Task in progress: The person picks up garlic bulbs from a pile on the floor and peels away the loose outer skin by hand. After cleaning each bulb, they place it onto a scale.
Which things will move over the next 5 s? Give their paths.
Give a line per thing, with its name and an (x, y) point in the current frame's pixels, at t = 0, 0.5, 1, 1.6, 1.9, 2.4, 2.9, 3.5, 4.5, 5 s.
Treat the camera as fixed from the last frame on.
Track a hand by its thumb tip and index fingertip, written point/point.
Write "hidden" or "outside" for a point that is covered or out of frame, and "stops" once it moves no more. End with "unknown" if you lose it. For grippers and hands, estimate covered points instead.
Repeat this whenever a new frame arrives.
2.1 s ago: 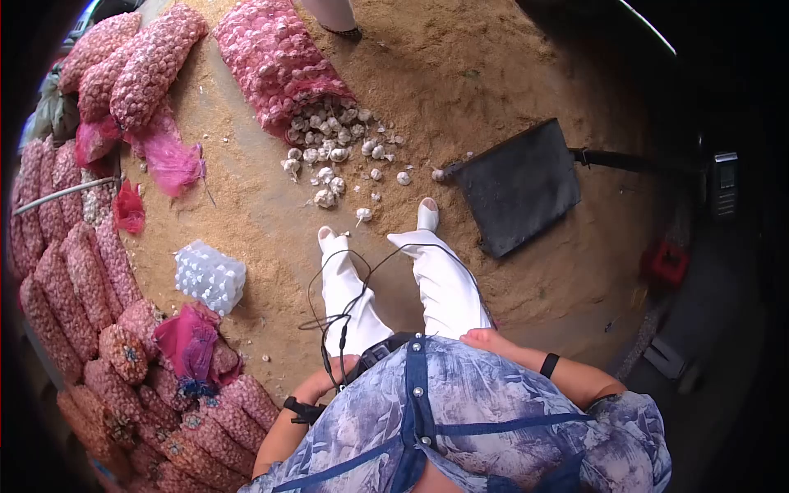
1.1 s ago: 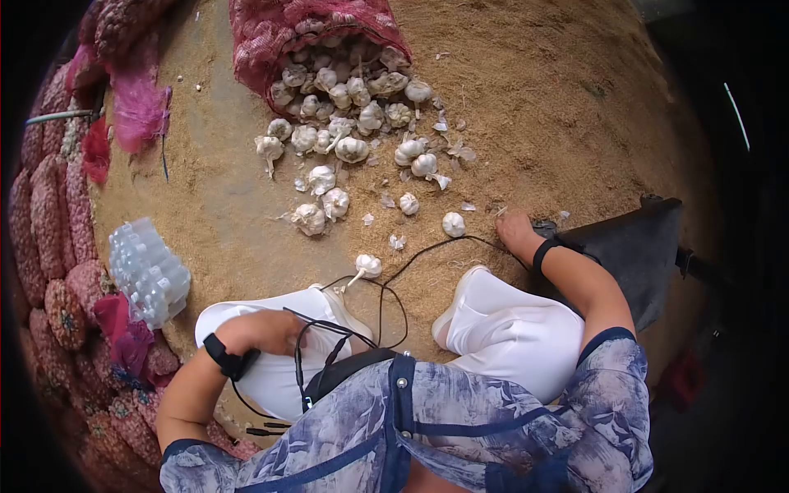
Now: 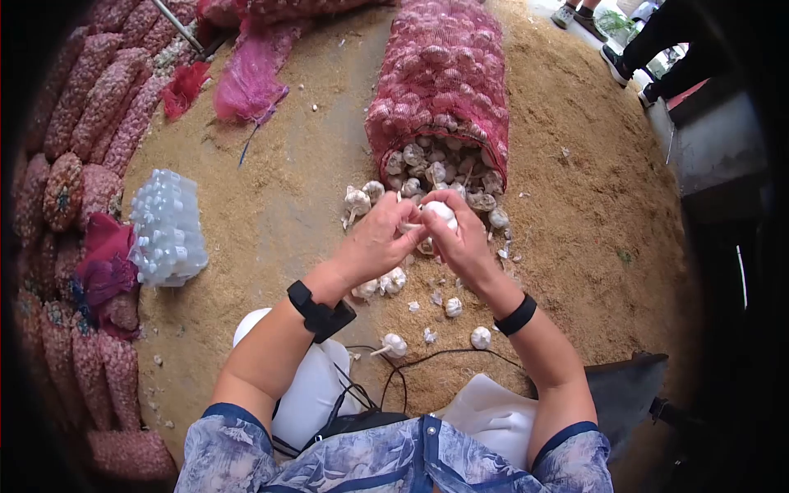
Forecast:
white garlic bulb with stem: (439, 218) (441, 226) (603, 249) (600, 283) (593, 274) (513, 282) (476, 269) (463, 263) (470, 289) (489, 271)
left hand: (425, 233)/(415, 221) (440, 231)/(436, 242) (578, 243)/(567, 215) (578, 277)/(569, 287) (567, 280)/(565, 298) (497, 283)/(493, 282) (458, 269)/(455, 273) (439, 267)/(438, 264) (458, 280)/(457, 284) (468, 278)/(466, 272)
right hand: (425, 214)/(427, 209) (446, 212)/(441, 209) (604, 242)/(602, 229) (627, 277)/(592, 275) (622, 269)/(581, 277) (520, 267)/(494, 278) (464, 263)/(469, 261) (455, 259)/(463, 257) (484, 253)/(458, 265) (469, 262)/(476, 259)

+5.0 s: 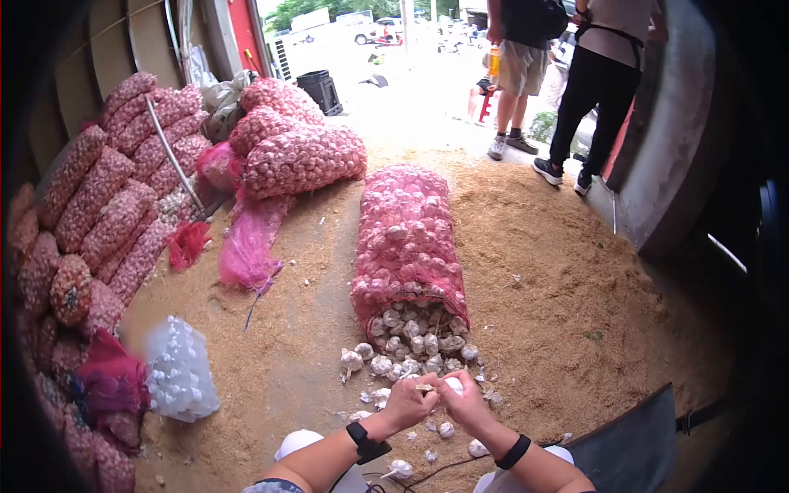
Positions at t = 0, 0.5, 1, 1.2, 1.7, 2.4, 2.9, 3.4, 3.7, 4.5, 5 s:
white garlic bulb with stem: (452, 386) (449, 394) (445, 384) (439, 383) (440, 372) (465, 368) (441, 376) (447, 392) (444, 394) (455, 377) (454, 379)
left hand: (438, 393)/(436, 390) (438, 397)/(435, 380) (434, 388)/(431, 400) (439, 390)/(439, 399) (425, 373)/(428, 387) (445, 392)/(442, 361) (439, 377)/(434, 380) (441, 391)/(439, 400) (440, 386)/(444, 396) (427, 370)/(430, 374) (437, 381)/(434, 376)
right hand: (436, 383)/(444, 382) (449, 368)/(437, 391) (438, 377)/(441, 385) (446, 372)/(441, 387) (470, 355)/(453, 361) (453, 366)/(462, 368) (454, 375)/(445, 370) (443, 383)/(445, 384) (463, 370)/(442, 380) (463, 368)/(454, 359) (441, 392)/(455, 364)

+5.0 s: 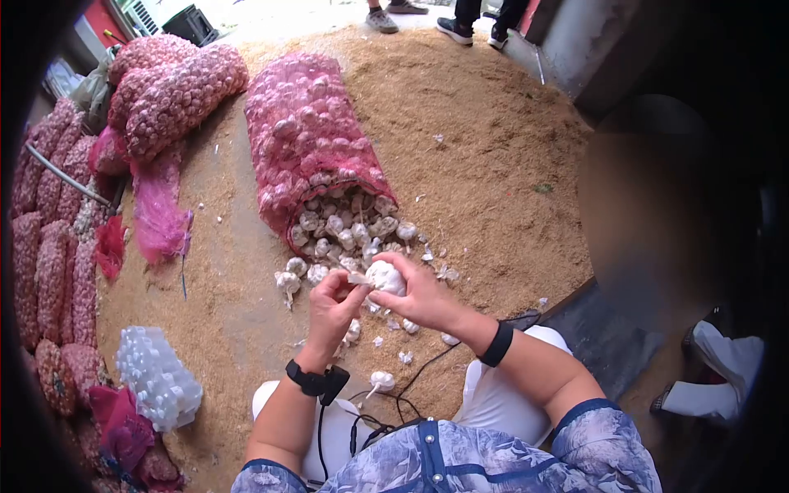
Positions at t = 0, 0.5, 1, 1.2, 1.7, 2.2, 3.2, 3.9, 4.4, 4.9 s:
white garlic bulb with stem: (385, 279) (380, 283) (376, 286) (370, 293) (370, 298) (382, 288) (374, 293) (383, 288) (379, 300) (386, 284)
left hand: (365, 286)/(361, 281) (358, 286)/(351, 287) (351, 292)/(353, 287) (354, 292)/(354, 295) (371, 316)/(378, 320) (367, 303)/(371, 324) (366, 305)/(365, 278) (365, 303)/(364, 297) (355, 306)/(373, 307) (368, 308)/(372, 288)
right hand: (373, 300)/(380, 258) (364, 303)/(373, 273) (370, 306)/(379, 271) (373, 310)/(375, 281) (380, 315)/(370, 284) (368, 285)/(365, 289) (386, 265)/(378, 288) (360, 288)/(368, 289) (373, 281)/(370, 301) (390, 263)/(375, 275)

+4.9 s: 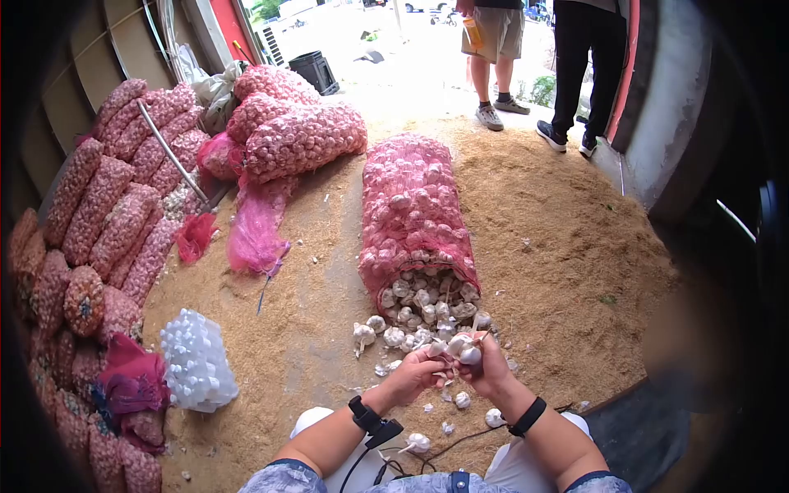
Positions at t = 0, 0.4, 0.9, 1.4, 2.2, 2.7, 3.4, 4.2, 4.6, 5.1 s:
white garlic bulb with stem: (465, 350) (467, 343) (471, 341) (460, 345) (454, 349) (456, 349) (474, 338) (448, 359) (462, 341) (471, 344)
handful of garlic cloves: hidden hidden hidden hidden hidden hidden (443, 356) (435, 359) (431, 361) (423, 368)
left hand: (445, 365)/(451, 351) (435, 351)/(440, 344) (432, 346)/(425, 353) (442, 348)/(444, 349) (439, 349)/(444, 359) (444, 352)/(449, 365) (441, 349)/(453, 349) (443, 344)/(446, 366) (430, 336)/(443, 349) (435, 352)/(438, 357)
right hand: (472, 334)/(458, 341) (479, 324)/(462, 340) (487, 321)/(463, 341) (479, 328)/(458, 341) (449, 345)/(453, 334) (449, 344)/(449, 346) (482, 324)/(462, 337) (449, 340)/(444, 352) (472, 323)/(451, 344) (484, 322)/(463, 344)

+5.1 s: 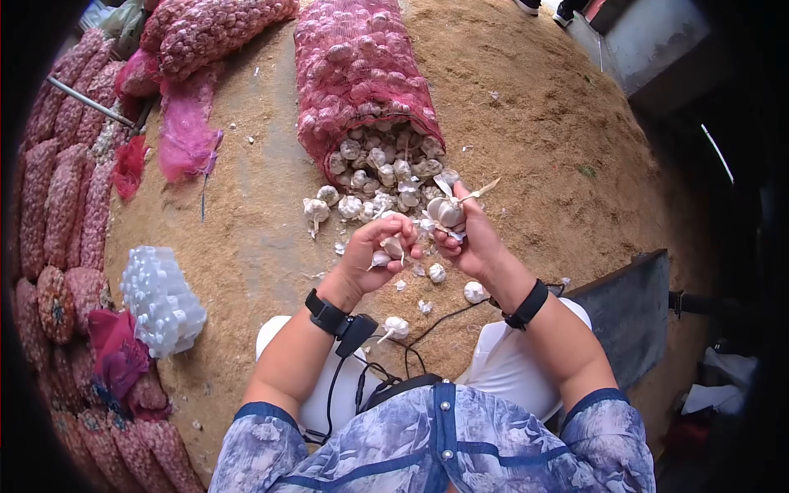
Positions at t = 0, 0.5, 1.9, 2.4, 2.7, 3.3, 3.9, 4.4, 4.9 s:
white garlic bulb with stem: (446, 212) (435, 222) (440, 230) (433, 217) (425, 227) (422, 237) (412, 227) (410, 227) (407, 224)
handful of garlic cloves: (388, 250) (394, 257) (403, 265) hidden hidden hidden hidden hidden hidden
left hand: (401, 227)/(405, 232) (409, 215)/(411, 243) (418, 232)/(422, 249) (414, 222)/(408, 235) (420, 224)/(413, 247) (408, 222)/(408, 245) (396, 215)/(398, 243) (411, 229)/(400, 234) (415, 230)/(401, 234)
right hand: (460, 182)/(435, 212) (426, 207)/(423, 217) (448, 203)/(426, 223) (450, 194)/(427, 212) (419, 221)/(422, 223) (432, 210)/(419, 238) (432, 200)/(429, 212) (419, 220)/(411, 217) (423, 211)/(420, 198)

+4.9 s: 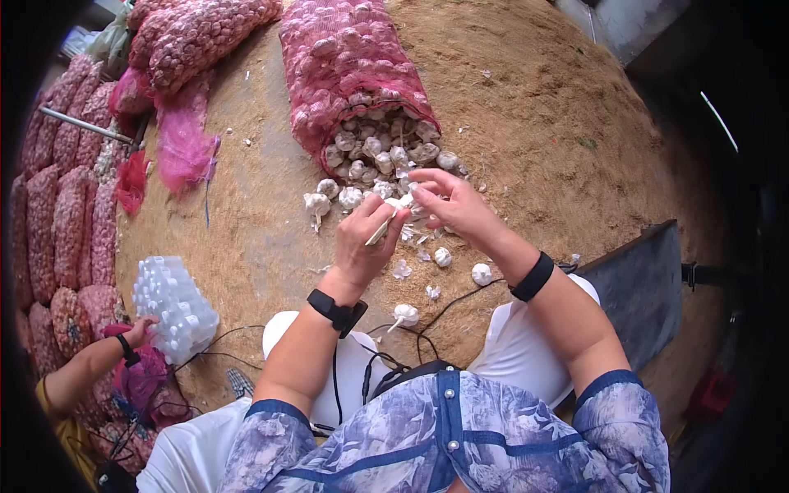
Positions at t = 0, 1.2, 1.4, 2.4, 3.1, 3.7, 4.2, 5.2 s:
white garlic bulb with stem: (398, 207) (404, 217) (409, 215) (388, 243) (432, 179) (426, 192) stops
left hand: (407, 213)/(394, 218) (393, 208)/(393, 222) (390, 206)/(399, 228) (392, 203)/(413, 214) (374, 198)/(399, 212) (380, 203)/(395, 207) (378, 200)/(401, 203) (387, 205)/(398, 205)
right hand: (414, 192)/(412, 181) (407, 193)/(409, 213) (422, 184)/(408, 207) (388, 234)/(369, 227) (438, 161)/(428, 169) (431, 169)/(418, 180) (431, 172)/(420, 186) (430, 178)/(423, 182)

